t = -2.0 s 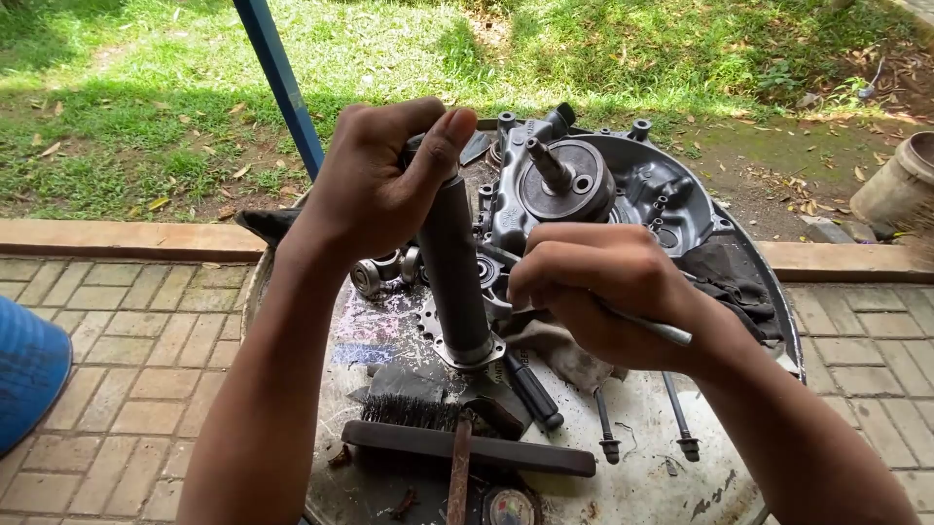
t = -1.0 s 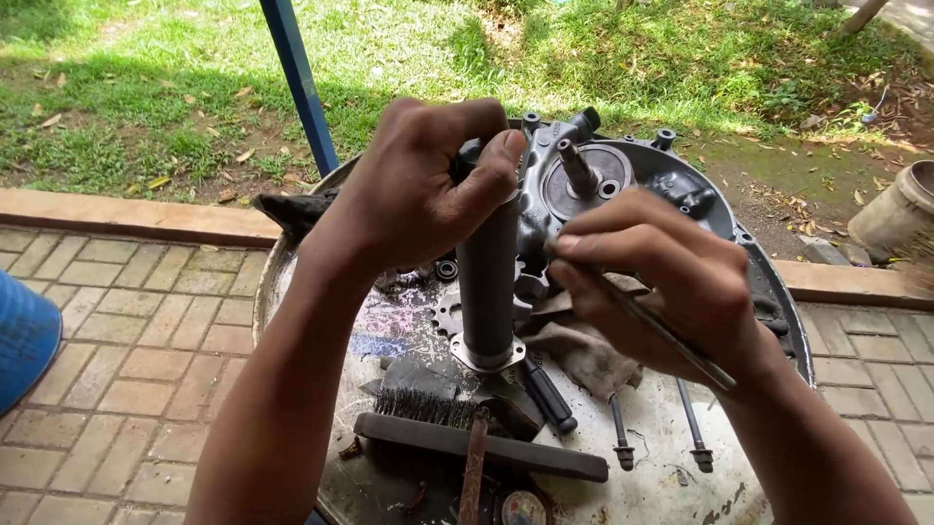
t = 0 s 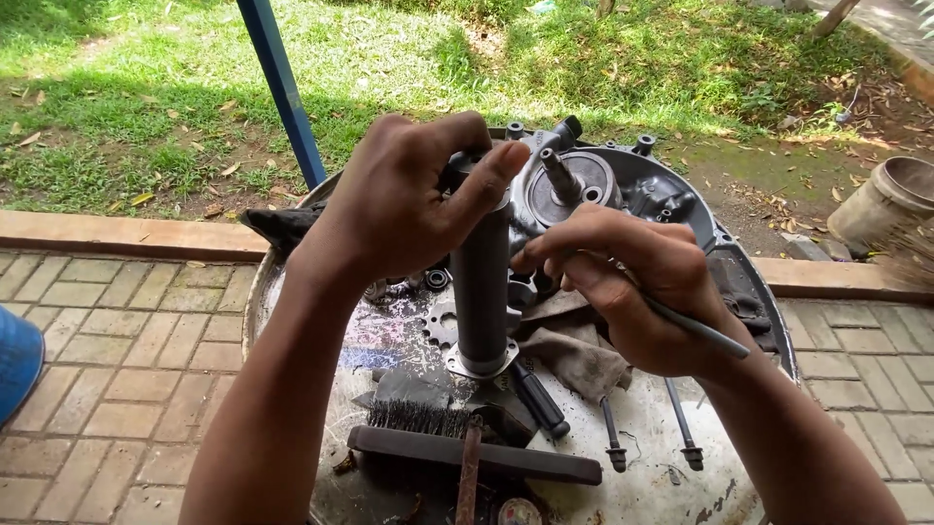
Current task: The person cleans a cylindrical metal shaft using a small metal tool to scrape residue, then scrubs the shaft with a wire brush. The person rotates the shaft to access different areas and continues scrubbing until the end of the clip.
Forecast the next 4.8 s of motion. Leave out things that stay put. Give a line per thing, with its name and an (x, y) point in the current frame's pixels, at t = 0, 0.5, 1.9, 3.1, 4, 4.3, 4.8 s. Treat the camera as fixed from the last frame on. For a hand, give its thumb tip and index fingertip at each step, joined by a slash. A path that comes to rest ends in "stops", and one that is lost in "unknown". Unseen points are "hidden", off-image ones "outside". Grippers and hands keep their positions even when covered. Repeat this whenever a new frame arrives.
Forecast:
dark cylindrical metal shaft: (480, 271) (482, 274) (484, 292) (478, 304) (470, 274) (456, 259) (449, 257)
thin metal scraper tool: (645, 299) (645, 323) (622, 388) (632, 407) (576, 403) (550, 396) (553, 391)
left hand: (523, 158)/(485, 190) (523, 160)/(484, 199) (539, 186)/(498, 220) (554, 197)/(514, 221) (514, 156)/(483, 193) (474, 133)/(446, 176) (462, 129)/(433, 173)
right hand: (572, 253)/(532, 252) (583, 293)/(549, 308) (554, 337)/(576, 363) (551, 347)/(586, 379) (492, 351)/(534, 375) (469, 363)/(521, 384) (473, 367)/(531, 385)

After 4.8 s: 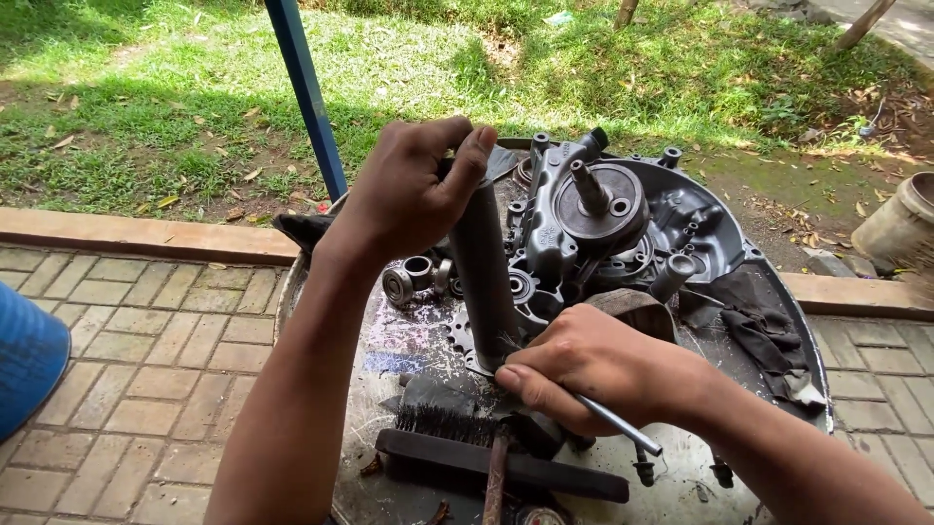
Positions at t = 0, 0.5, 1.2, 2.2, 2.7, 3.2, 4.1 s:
dark cylindrical metal shaft: (480, 265) (499, 277) (518, 315) (485, 270) (475, 264) (480, 267) (514, 282)
thin metal scraper tool: (584, 401) (614, 399) (652, 422) (603, 378) (573, 387) (587, 385) (635, 392)
left hand: (496, 141)/(465, 183) (531, 158)/(495, 196) (590, 213)/(539, 217) (505, 148)/(471, 187) (473, 130)/(461, 182) (486, 128)/(482, 181) (555, 167)/(522, 202)
right hand: (504, 375)/(561, 394) (529, 358)/(576, 382) (583, 373)/(623, 391) (527, 342)/(571, 363) (500, 352)/(555, 388) (509, 349)/(569, 386) (558, 331)/(596, 363)

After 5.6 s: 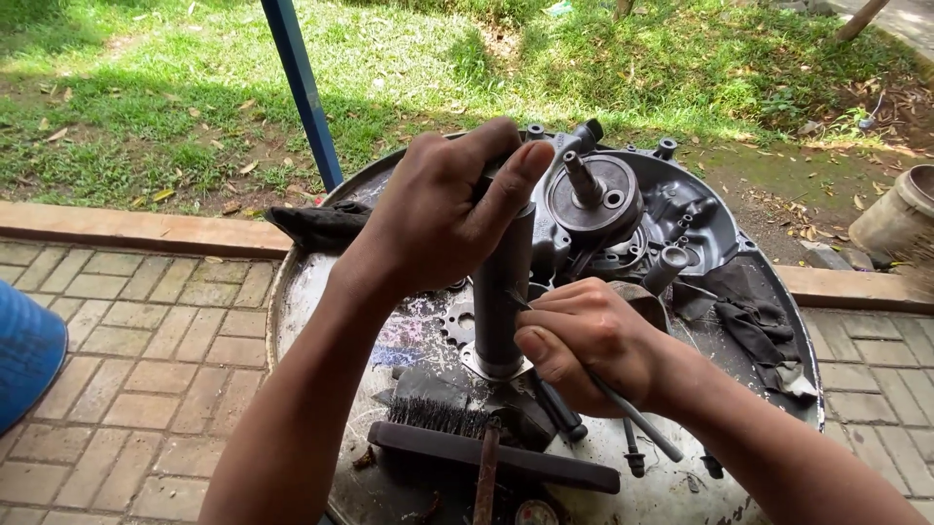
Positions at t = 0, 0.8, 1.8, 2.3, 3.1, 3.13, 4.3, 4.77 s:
dark cylindrical metal shaft: (502, 280) (485, 266) (496, 288) (489, 313) (480, 272) (479, 270) (470, 263) (473, 265)
thin metal scraper tool: (597, 381) (562, 390) (591, 389) (617, 381) (608, 367) (604, 367) (591, 342) (604, 339)
left hand: (545, 160)/(502, 198) (509, 140)/(475, 181) (558, 180)/(501, 204) (586, 214)/(521, 218) (518, 152)/(487, 192) (512, 149)/(484, 189) (483, 131)/(457, 178) (491, 134)/(454, 181)
right hand: (528, 333)/(565, 356) (483, 376)/(539, 396) (505, 358)/(499, 356) (541, 354)/(511, 326) (526, 327)/(573, 348) (523, 328)/(568, 349) (503, 334)/(523, 368) (529, 307)/(535, 289)

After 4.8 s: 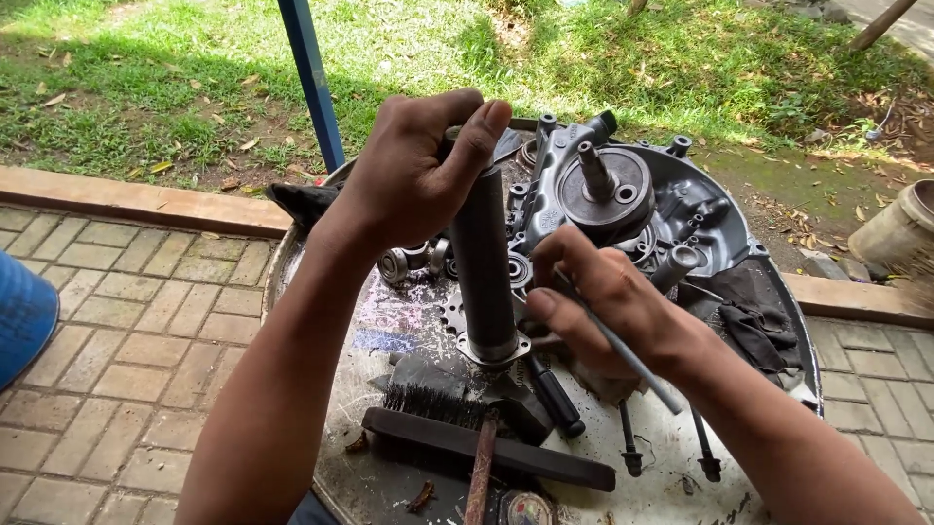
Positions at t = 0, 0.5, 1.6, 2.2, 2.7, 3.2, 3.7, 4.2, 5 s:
thin metal scraper tool: (610, 335) (604, 341) (612, 353) (637, 340) (648, 299) (628, 332) (581, 340) (598, 321) (624, 296)
left hand: (506, 116)/(464, 165) (507, 118)/(471, 166) (509, 120)/(460, 167) (513, 117)/(460, 166) (508, 118)/(452, 165) (485, 112)/(459, 163) (477, 89)/(479, 149) (486, 92)/(480, 149) (474, 120)/(510, 157)
right hand: (535, 299)/(541, 282) (533, 315)/(573, 330) (555, 312)/(533, 311) (556, 301)/(537, 290) (583, 279)/(560, 279) (553, 313)/(522, 325) (529, 297)/(487, 322) (533, 281)/(510, 260) (564, 272)/(573, 312)

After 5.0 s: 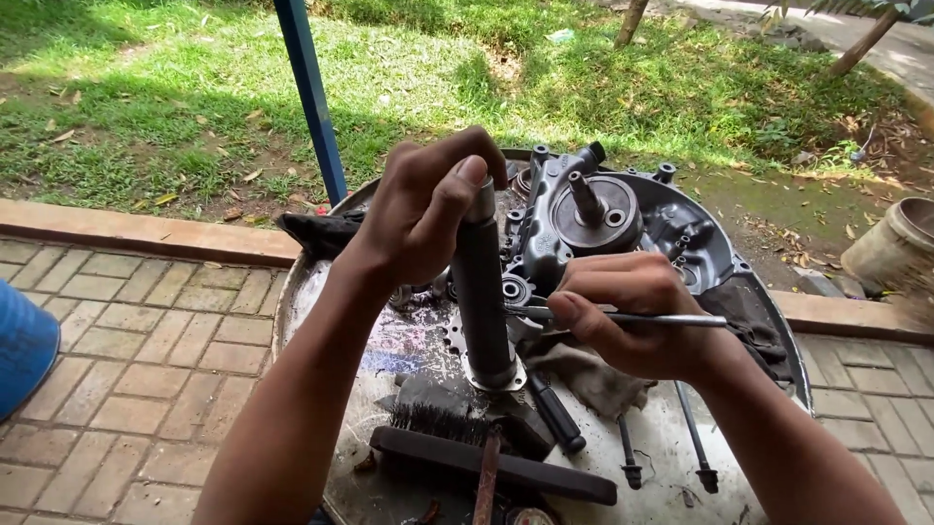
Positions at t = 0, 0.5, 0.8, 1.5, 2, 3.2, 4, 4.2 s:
dark cylindrical metal shaft: (480, 283) (482, 298) (481, 308) (525, 307) (512, 295) (501, 306) (507, 320) (504, 328)
thin metal scraper tool: (616, 316) (602, 354) (595, 363) (643, 346) (622, 330) (638, 302) (589, 334) (598, 396)
left hand: (475, 160)/(509, 191) (499, 207)/(545, 206) (512, 218)/(546, 221) (567, 208)/(559, 251) (548, 198)/(513, 225) (543, 220)/(470, 242) (565, 249)/(480, 249) (571, 262)/(479, 252)
right hand: (560, 295)/(570, 333) (538, 323)/(544, 335) (535, 329)/(537, 345) (576, 290)/(591, 306) (564, 290)/(567, 302) (585, 251)/(606, 278) (536, 341)/(596, 352) (518, 417)/(586, 415)

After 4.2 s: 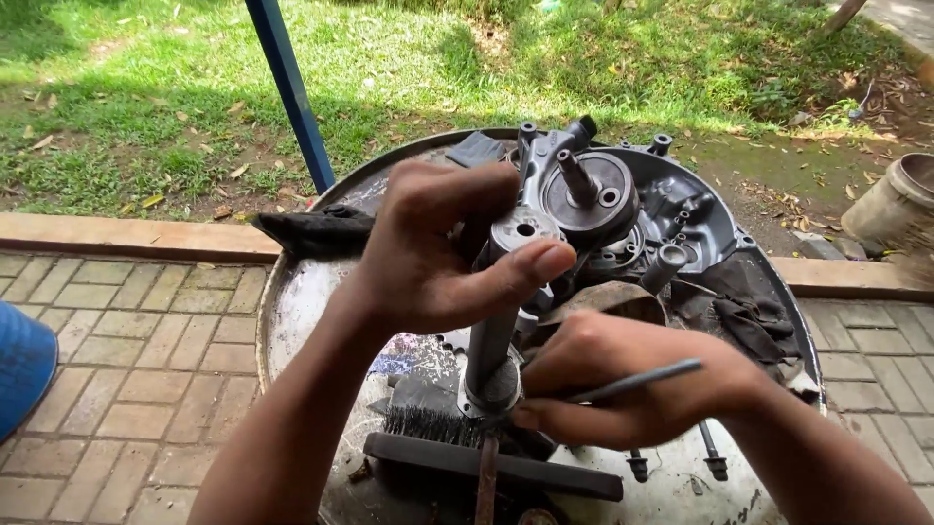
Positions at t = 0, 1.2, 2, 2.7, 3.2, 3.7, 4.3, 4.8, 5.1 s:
dark cylindrical metal shaft: (493, 330) (483, 318) (481, 317) (473, 309) (474, 302) (472, 302) (491, 283) stops
thin metal scraper tool: (601, 391) (558, 339) (578, 313) (588, 314) (565, 334) (566, 325) (599, 348) (600, 365) (594, 344)
left hand: (564, 252)/(462, 245) (531, 219)/(444, 233) (521, 227)/(440, 240) (496, 214)/(515, 225) (491, 210)/(516, 228) (462, 211)/(501, 191) (529, 177)/(508, 176) (525, 182)/(505, 185) (522, 176)/(501, 185)
right hand: (516, 417)/(589, 410) (504, 365)/(578, 368) (512, 331)/(589, 338) (511, 352)/(590, 354) (504, 375)/(581, 363) (513, 344)/(574, 357) (527, 349)/(602, 361) (522, 394)/(597, 389) (517, 369)/(588, 379)

